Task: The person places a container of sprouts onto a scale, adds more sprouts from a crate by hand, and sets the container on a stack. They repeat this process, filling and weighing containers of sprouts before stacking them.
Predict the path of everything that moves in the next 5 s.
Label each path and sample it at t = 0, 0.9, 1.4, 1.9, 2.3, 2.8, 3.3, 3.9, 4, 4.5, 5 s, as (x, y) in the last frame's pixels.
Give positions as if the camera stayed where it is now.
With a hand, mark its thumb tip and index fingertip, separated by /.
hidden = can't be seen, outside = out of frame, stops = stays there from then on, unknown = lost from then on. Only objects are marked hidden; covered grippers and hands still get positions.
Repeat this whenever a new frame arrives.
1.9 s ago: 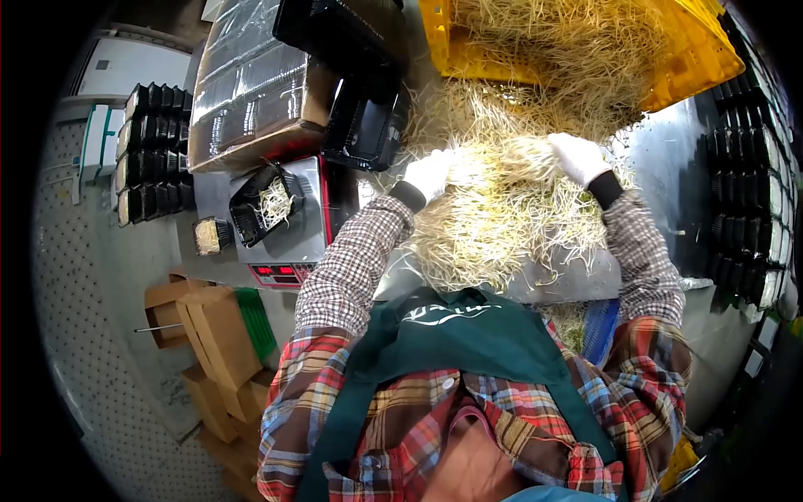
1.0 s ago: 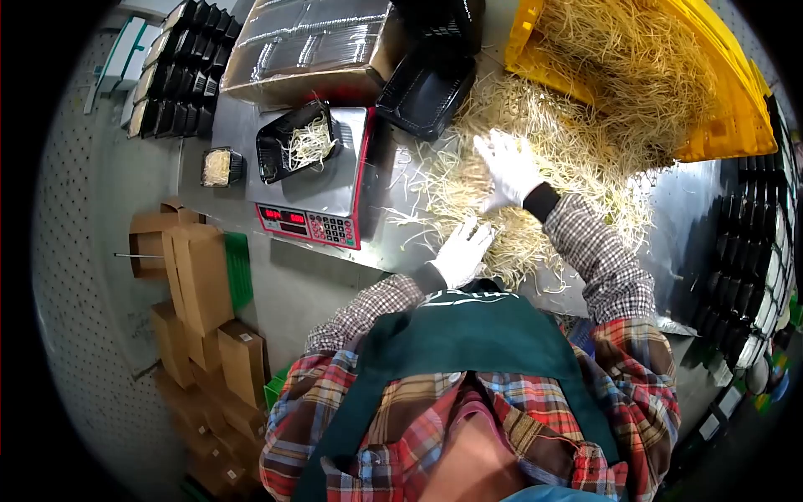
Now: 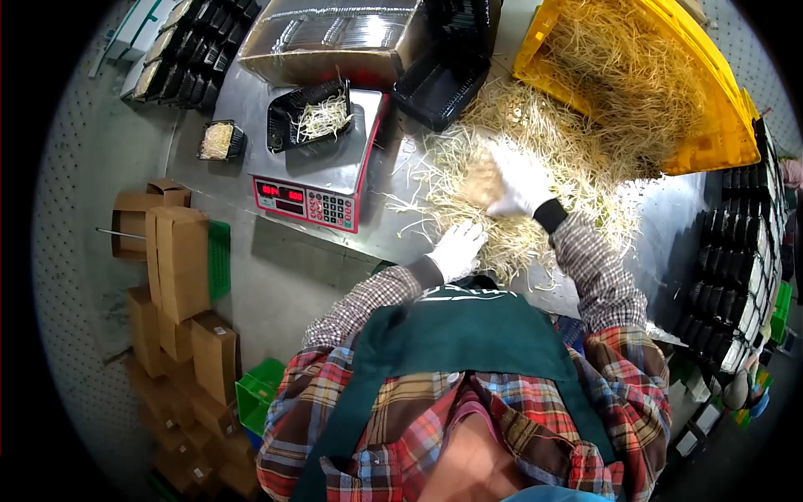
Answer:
black plastic tray: (310, 118) (310, 118) (328, 111) (348, 139) (312, 143) (282, 150) (325, 147) (327, 148) (309, 153) (301, 157) (321, 153)
large handful of sprouts: (482, 182) (504, 143) (524, 140) (345, 132) (300, 143) (272, 150) (325, 143) (329, 146) (309, 150) (296, 150) (324, 151)
small tuft of sprouts: hidden hidden hidden hidden hidden hidden hidden (393, 96) (423, 78) (403, 86) (403, 86)
left hand: (474, 259)/(484, 237) (368, 209)/(370, 203) (287, 114)/(288, 91) (320, 136)/(329, 118) (292, 166)/(294, 127) (253, 137)/(255, 100) (332, 156)/(338, 129) (328, 157)/(326, 122) (300, 157)/(295, 118) (300, 154)/(292, 117) (313, 162)/(312, 127)
right hand: (496, 207)/(495, 143) (515, 168)/(528, 121) (540, 179)/(527, 111) (328, 142)/(318, 127) (292, 162)/(272, 126) (295, 156)/(261, 118) (334, 151)/(341, 129) (406, 88)/(397, 78) (434, 76)/(423, 60) (307, 162)/(302, 127) (378, 125)/(370, 120)

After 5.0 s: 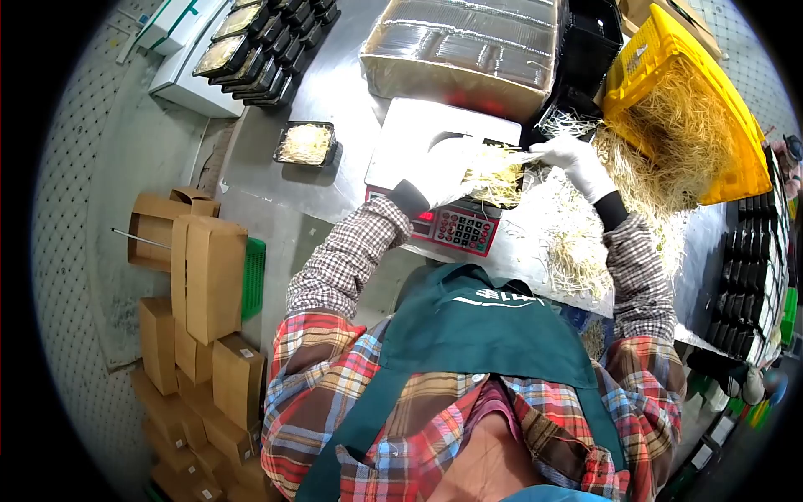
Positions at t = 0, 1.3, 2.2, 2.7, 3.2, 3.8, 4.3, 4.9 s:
black plastic tray: (482, 173) (485, 165) (485, 166) (477, 166) (479, 167) (467, 172) (451, 167) (477, 154)
large handful of sprouts: (491, 172) (496, 165) (489, 165) (477, 166) (477, 169) (477, 174) (464, 168) (478, 152)
left hand: (477, 181)/(477, 146) (493, 187)/(491, 139) (469, 186)/(468, 140) (435, 148)/(433, 129) (485, 177)/(490, 148) (458, 193)/(473, 153) (459, 191)/(456, 146) (455, 65)/(459, 55)
right hand: (546, 158)/(539, 152) (548, 180)/(540, 171) (536, 184)/(533, 176) (506, 163)/(505, 150) (490, 160)/(489, 150) (501, 184)/(494, 144) (502, 143)/(498, 142) (550, 173)/(557, 152)

